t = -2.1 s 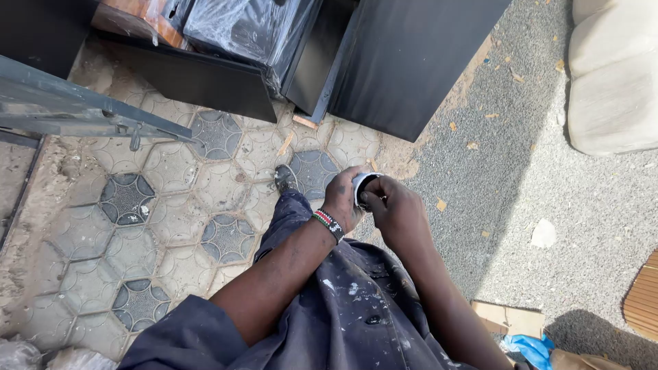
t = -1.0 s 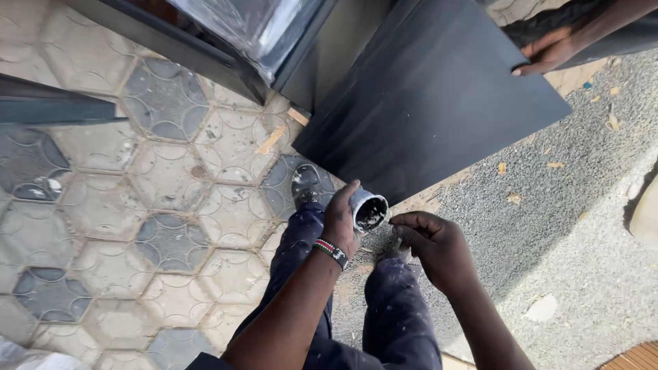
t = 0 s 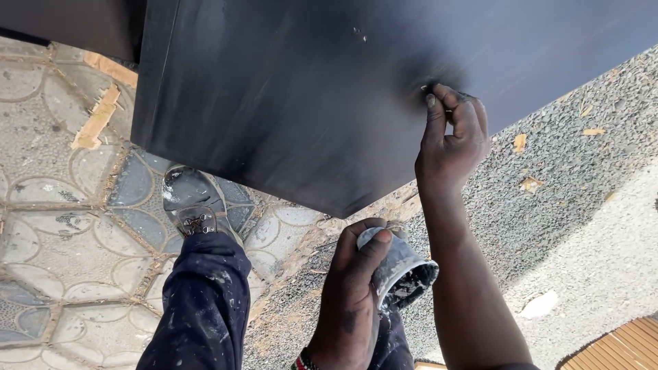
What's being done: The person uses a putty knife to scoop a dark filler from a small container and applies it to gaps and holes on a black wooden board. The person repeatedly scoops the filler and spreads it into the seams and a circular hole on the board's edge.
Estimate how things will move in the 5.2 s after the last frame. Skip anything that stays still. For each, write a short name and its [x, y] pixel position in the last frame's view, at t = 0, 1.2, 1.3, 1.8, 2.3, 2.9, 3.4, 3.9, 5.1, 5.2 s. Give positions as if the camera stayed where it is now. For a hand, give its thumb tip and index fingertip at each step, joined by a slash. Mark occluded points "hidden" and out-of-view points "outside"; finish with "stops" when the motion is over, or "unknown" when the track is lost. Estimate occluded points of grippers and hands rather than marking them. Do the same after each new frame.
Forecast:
small white cup of dark filler: [399, 270] [368, 238] [364, 233] [340, 138] [359, 108] [354, 113] [359, 99] [368, 96] [358, 89] [357, 89]
left hand: [383, 234]/[384, 224] [349, 197]/[356, 197] [345, 190]/[350, 193] [337, 99]/[337, 103] [348, 73]/[347, 79] [336, 84]/[337, 89] [339, 69]/[338, 72] [349, 65]/[349, 70] [334, 64]/[338, 66] [333, 63]/[337, 66]
right hand: [435, 96]/[437, 89] [408, 88]/[407, 82] [416, 90]/[415, 87] [411, 64]/[410, 55] [395, 52]/[396, 51] [389, 45]/[387, 44] [360, 7]/outside [361, 15]/[362, 10] outside outside

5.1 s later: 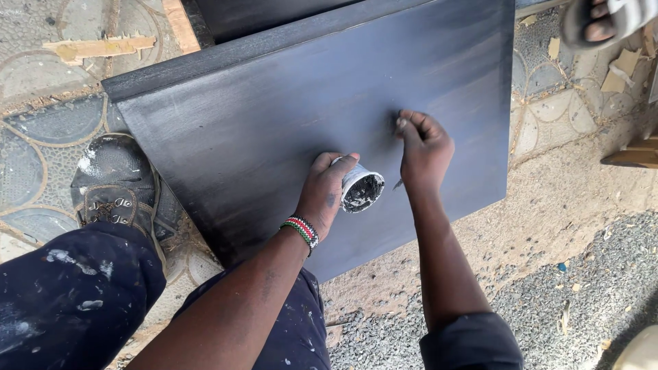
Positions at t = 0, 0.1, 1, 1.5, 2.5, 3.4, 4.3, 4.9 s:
small white cup of dark filler: [359, 188] [359, 187] [360, 174] [367, 174] [358, 155] [350, 159] [283, 126] [278, 124]
left hand: [356, 156]/[352, 162] [356, 155]/[352, 161] [347, 149]/[349, 153] [359, 156]/[361, 151] [330, 131]/[337, 131] [327, 131]/[333, 131] [247, 92]/[268, 92] [240, 89]/[262, 90]
right hand: [405, 124]/[402, 116] [408, 110]/[408, 103] [396, 140]/[403, 135] [363, 195]/[357, 204] [395, 83]/[394, 77] [385, 87]/[384, 86] [357, 93]/[351, 74] [335, 101]/[327, 76]

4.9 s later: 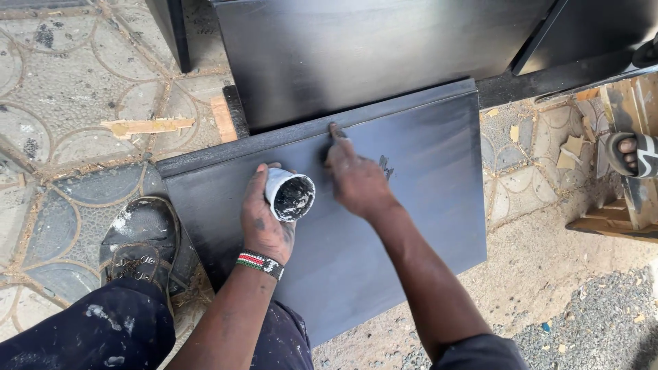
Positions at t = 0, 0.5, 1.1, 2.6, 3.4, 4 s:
small white cup of dark filler: [290, 194] [205, 226] [180, 247] [208, 226] [231, 220] [332, 218]
left hand: [262, 166]/[278, 166] [166, 209]/[186, 202] [145, 242]/[155, 232] [169, 220]/[181, 211] [194, 206]/[199, 207] [312, 187]/[316, 183]
right hand: [336, 173]/[329, 153] [299, 182]/[295, 176] [232, 169]/[233, 164] [252, 245]/[249, 241] [261, 246]/[275, 257] [327, 243]/[322, 240]

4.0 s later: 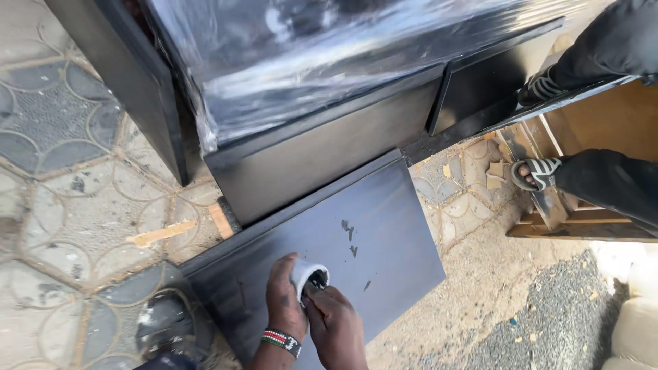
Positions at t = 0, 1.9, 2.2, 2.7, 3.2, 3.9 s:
small white cup of dark filler: [309, 279] outside outside outside [227, 367] [236, 335]
left hand: [292, 259]/[295, 254] outside outside outside [200, 347]/[206, 346] [206, 314]/[219, 307]
right hand: [307, 302]/[304, 299] outside outside outside [246, 300]/[244, 286] [220, 292]/[221, 255]

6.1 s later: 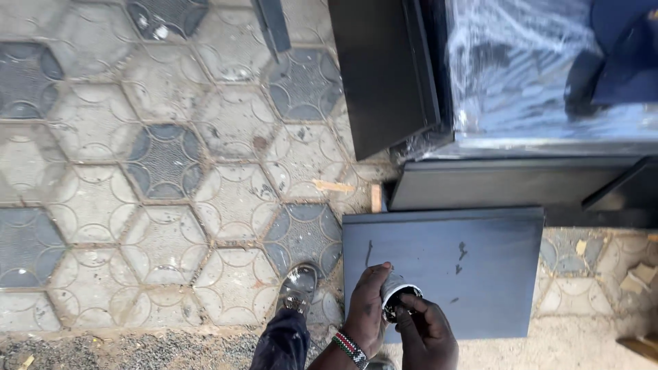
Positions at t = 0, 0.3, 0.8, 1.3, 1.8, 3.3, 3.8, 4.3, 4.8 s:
small white cup of dark filler: [399, 295] [394, 288] [393, 228] [375, 145] [404, 218] outside [446, 336] outside outside
left hand: [383, 268]/[389, 269] [372, 255]/[381, 249] [374, 196]/[379, 202] [366, 119]/[364, 128] [399, 186]/[397, 189] [409, 340]/[409, 341] [462, 297]/[462, 306] outside outside
right hand: [400, 310]/[403, 300] [409, 305]/[416, 306] [440, 209]/[431, 197] [374, 156]/[376, 150] [405, 232]/[406, 224] outside outside outside outside

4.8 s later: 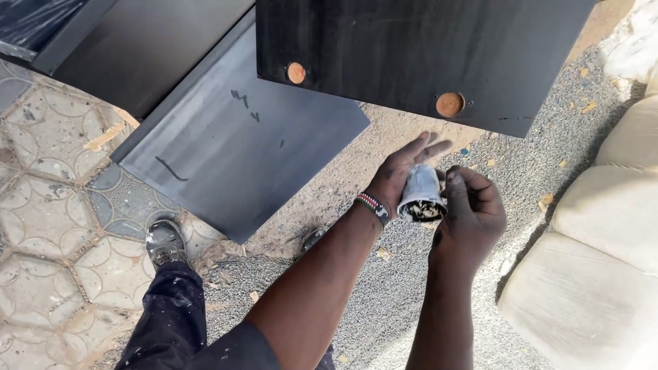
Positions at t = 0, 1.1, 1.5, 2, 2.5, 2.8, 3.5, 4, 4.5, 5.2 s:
small white cup of dark filler: [422, 195] [367, 166] [390, 170] [407, 182] [426, 169] [422, 166] [415, 162] [405, 164] [394, 170] [415, 170]
left hand: [428, 130]/[436, 135] [353, 120]/[354, 105] [353, 126]/[355, 99] [370, 144]/[362, 102] [380, 137]/[372, 94] [379, 140]/[369, 94] [371, 129]/[358, 88] [362, 128]/[349, 94] [355, 134]/[341, 100] [374, 139]/[368, 109]
right hand: [455, 173]/[457, 171] [369, 112]/[367, 103] [355, 101]/[346, 102] [362, 108]/[354, 104] [358, 89]/[348, 110] [360, 65]/[354, 112] [355, 85]/[348, 86] [347, 101]/[339, 101] [383, 110]/[359, 110] [382, 101]/[376, 97]

